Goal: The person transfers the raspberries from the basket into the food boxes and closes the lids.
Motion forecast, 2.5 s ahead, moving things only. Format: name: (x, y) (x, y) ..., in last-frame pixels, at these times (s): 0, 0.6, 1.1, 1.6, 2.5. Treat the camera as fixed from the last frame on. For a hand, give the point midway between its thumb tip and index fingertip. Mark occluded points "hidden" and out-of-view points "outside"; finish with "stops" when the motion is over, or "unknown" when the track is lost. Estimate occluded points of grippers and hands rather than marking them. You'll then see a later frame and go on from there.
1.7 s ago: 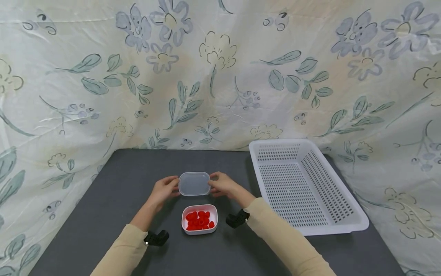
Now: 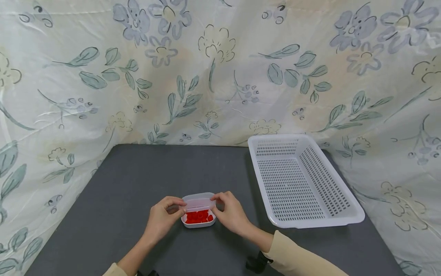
left hand: (186, 209) (188, 218) (183, 210) (184, 209) unknown
right hand: (213, 206) (214, 215) (217, 206) (214, 206) unknown

